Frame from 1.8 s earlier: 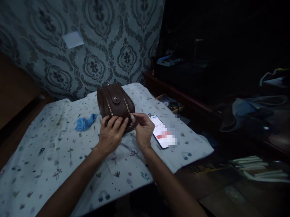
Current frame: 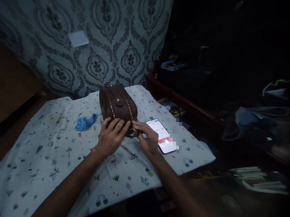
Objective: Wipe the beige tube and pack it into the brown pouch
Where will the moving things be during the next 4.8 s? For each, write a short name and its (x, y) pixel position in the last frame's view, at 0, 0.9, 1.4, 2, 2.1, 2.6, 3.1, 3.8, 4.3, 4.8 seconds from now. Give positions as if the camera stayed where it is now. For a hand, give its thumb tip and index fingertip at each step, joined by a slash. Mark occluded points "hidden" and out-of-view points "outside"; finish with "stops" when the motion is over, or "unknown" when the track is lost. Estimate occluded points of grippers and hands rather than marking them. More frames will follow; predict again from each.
left hand: (123, 129)/(130, 122) (124, 129)/(129, 123) (122, 130)/(130, 124) (117, 131)/(124, 124) (115, 129)/(120, 123) (115, 125)/(119, 124) (116, 134)/(122, 133) (117, 136)/(124, 131) (119, 136)/(124, 132) (132, 125)/(135, 121)
right hand: (135, 128)/(131, 127) (136, 128)/(134, 128) (135, 128)/(133, 130) (135, 130)/(131, 132) (135, 129)/(132, 131) (135, 127)/(133, 128) (132, 133)/(126, 135) (142, 148)/(132, 142) (134, 137)/(126, 129) (139, 135)/(130, 128)

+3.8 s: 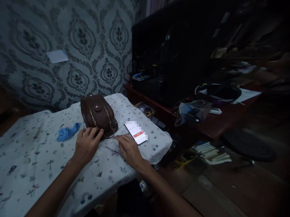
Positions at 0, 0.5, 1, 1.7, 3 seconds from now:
left hand: (98, 135)/(103, 131) (99, 134)/(103, 131) (110, 125)/(112, 122) (111, 126)/(113, 122) (109, 119)/(107, 122)
right hand: (120, 142)/(111, 139) (112, 134)/(105, 129) (116, 132)/(108, 127) (117, 131)/(113, 123) (111, 134)/(108, 122)

